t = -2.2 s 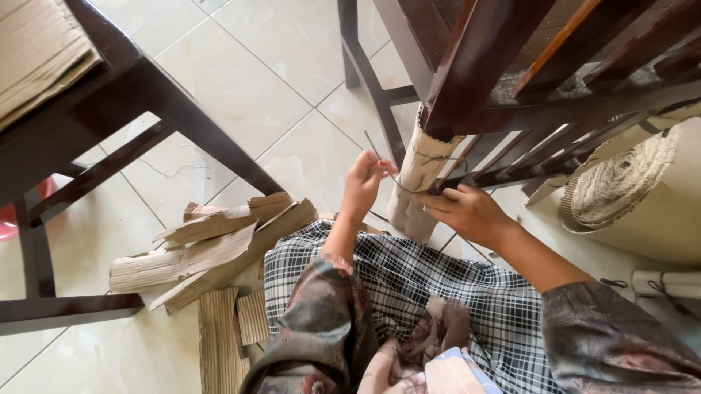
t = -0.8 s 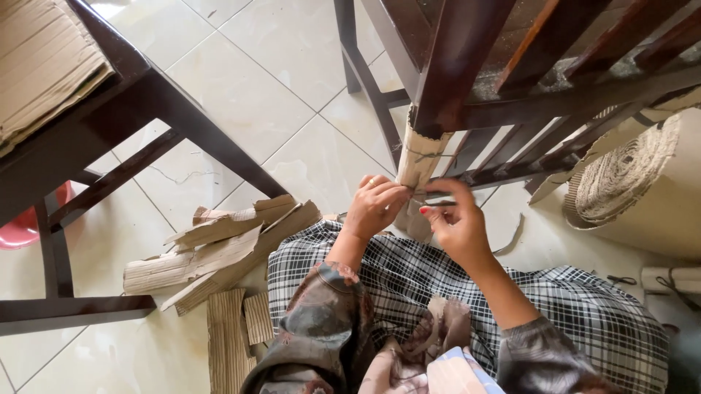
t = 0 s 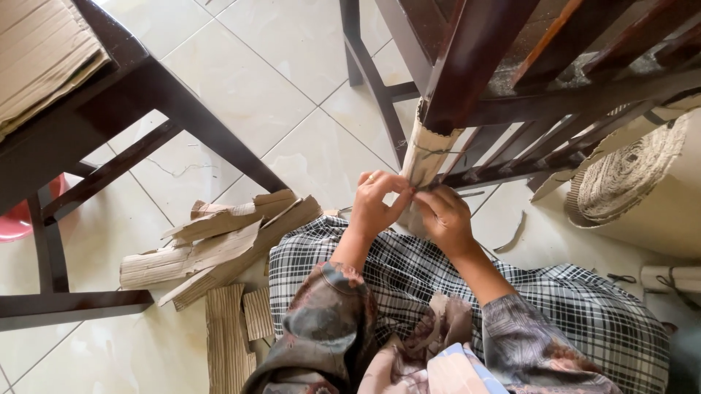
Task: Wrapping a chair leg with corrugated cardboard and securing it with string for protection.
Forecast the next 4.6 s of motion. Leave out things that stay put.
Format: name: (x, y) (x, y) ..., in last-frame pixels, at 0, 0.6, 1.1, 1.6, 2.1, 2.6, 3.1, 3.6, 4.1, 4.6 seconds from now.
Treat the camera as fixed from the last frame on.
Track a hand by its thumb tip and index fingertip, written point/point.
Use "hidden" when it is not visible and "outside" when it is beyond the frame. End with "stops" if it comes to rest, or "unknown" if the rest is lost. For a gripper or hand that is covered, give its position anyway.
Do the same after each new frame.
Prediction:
thin grey string: (416, 188) (411, 187) (409, 189) (406, 190) (403, 193) (405, 192) (407, 191) (417, 191) (413, 188) (421, 196)
left hand: (410, 188)/(408, 188) (404, 194)/(402, 184) (402, 193)/(393, 187) (406, 195)/(383, 175) (402, 197)/(388, 187) (397, 199)/(383, 198) (390, 192)/(377, 192) (416, 195)/(403, 186) (395, 180)/(398, 183) (415, 277)/(410, 275)
right hand: (414, 193)/(413, 195) (419, 188)/(408, 186) (414, 191)/(408, 193) (410, 192)/(406, 194) (405, 192)/(406, 195) (411, 194)/(411, 196) (419, 191)/(416, 193) (431, 188)/(427, 190) (431, 187)/(429, 188) (466, 251)/(469, 240)

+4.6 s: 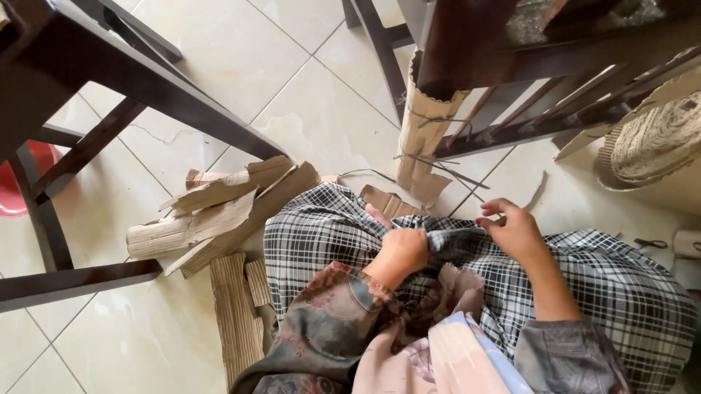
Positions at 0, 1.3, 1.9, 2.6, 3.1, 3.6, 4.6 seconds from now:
thin grey string: (368, 171) (368, 171) (366, 177) (443, 222) (431, 208) (461, 203) (464, 195)
left hand: (423, 246)/(418, 244) (443, 284)/(432, 270) (437, 283)/(430, 273) (436, 242)/(434, 211) (427, 183)/(431, 186) (419, 225)/(410, 212) (402, 205)/(394, 196)
right hand: (479, 221)/(483, 209) (420, 224)/(416, 218) (384, 197)/(374, 182) (453, 223)/(443, 210) (442, 222)/(435, 217) (497, 207)/(495, 207) (472, 203)/(464, 201)

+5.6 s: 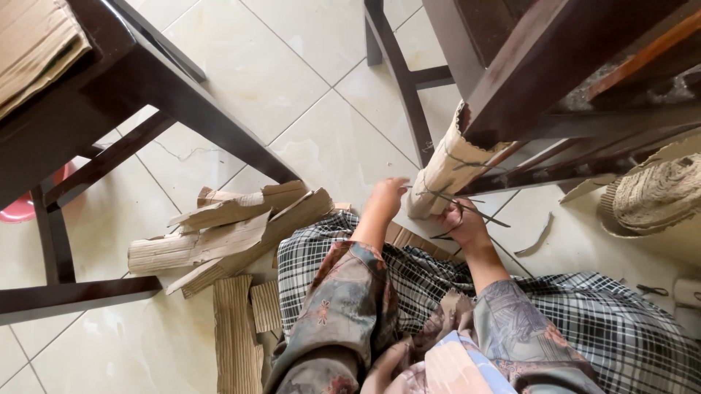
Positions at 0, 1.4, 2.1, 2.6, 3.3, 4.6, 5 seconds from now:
thin grey string: (438, 232) (426, 212) (421, 216) (419, 217) (414, 218) (426, 213) (426, 212)
left hand: (405, 189)/(410, 180) (421, 217)/(420, 222) (418, 215)/(420, 214) (419, 219)/(416, 212) (415, 222)/(412, 222) (414, 214)/(404, 203) (409, 208)/(403, 208)
right hand: (447, 197)/(456, 207) (433, 222)/(429, 218) (426, 221)/(423, 216) (424, 225)/(418, 216) (415, 229)/(411, 223) (444, 228)/(440, 224) (447, 225)/(441, 223)

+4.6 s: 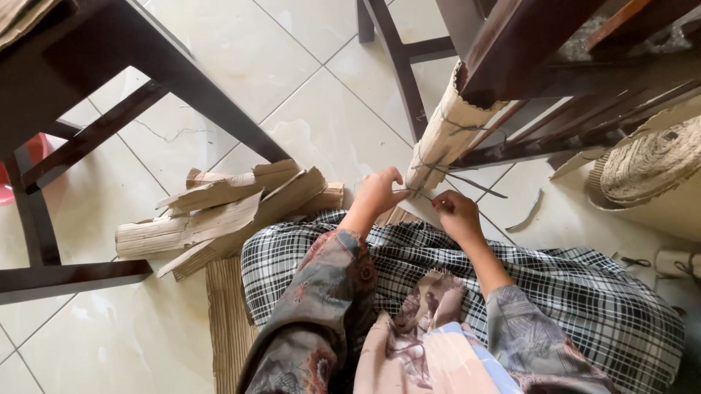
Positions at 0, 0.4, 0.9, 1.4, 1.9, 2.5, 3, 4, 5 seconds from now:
thin grey string: (421, 193) (420, 193) (412, 202) (406, 201) (414, 194) stops
left hand: (408, 194)/(398, 183) (403, 189)/(397, 189) (406, 186)/(403, 189) (414, 189)/(408, 188) (419, 189)/(414, 188) (409, 186)/(405, 187) stops
right hand: (438, 207)/(434, 204) (441, 205)/(435, 203) (415, 216)/(413, 214) (399, 217)/(401, 217) (414, 202)/(418, 197) (408, 197)/(412, 196) (400, 199)/(408, 201) (412, 199)/(417, 197) (414, 199)/(417, 191)

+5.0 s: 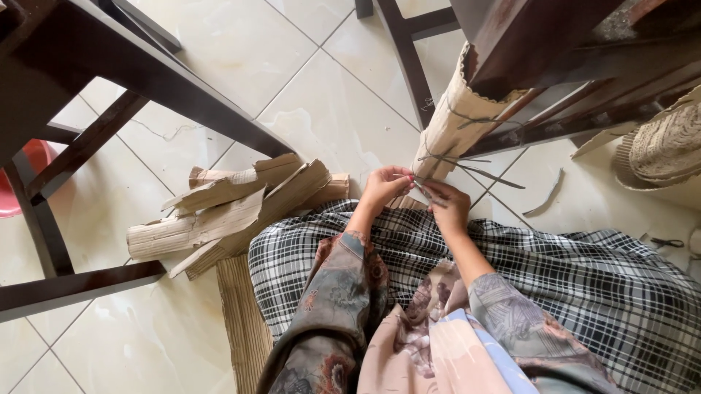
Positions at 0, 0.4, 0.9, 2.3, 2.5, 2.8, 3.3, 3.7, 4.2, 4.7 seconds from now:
left hand: (412, 179)/(411, 174) (408, 179)/(410, 171) (408, 182)/(411, 173) (414, 181)/(412, 175) (414, 182)/(411, 175) (403, 169)/(393, 148) (402, 163)/(385, 150) (402, 170)/(402, 160) (409, 174)/(406, 176) (425, 175)/(414, 145)
right hand: (420, 188)/(423, 179) (408, 177)/(413, 176) (409, 175)/(414, 178) (414, 177)/(417, 180) (414, 179)/(419, 183) (421, 182)/(425, 186) (431, 182)/(436, 185) (435, 187)/(437, 191) (430, 178)/(431, 188) (461, 185)/(480, 185)

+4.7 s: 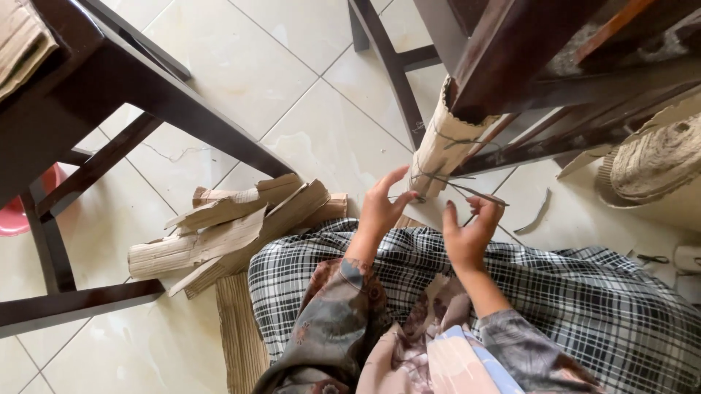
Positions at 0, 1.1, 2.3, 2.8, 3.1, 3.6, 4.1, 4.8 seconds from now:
dark wooden slat-back chair: (553, 71) (600, 38) (641, 12) (602, 76) (504, 112) stops
rolled corrugated cardboard sleeve: (441, 151) (427, 174) (561, 204) (651, 233) (608, 227) (608, 227) (608, 227) hidden
thin grey string: (438, 178) (433, 198) hidden hidden hidden hidden hidden hidden
left hand: (418, 194)/(407, 166) (447, 203)/(426, 172) (565, 229)/(554, 206) (539, 273)/(564, 241) (414, 233)/(396, 199) (406, 241)/(400, 193) (354, 258)/(349, 258) (360, 272)/(358, 281)
right hand: (452, 203)/(469, 203) (483, 191)/(555, 165) (552, 225)/(568, 203) (571, 242)/(677, 258) (447, 218)/(468, 190) (446, 203)/(443, 183) (319, 220)/(302, 203) (270, 232)/(247, 216)

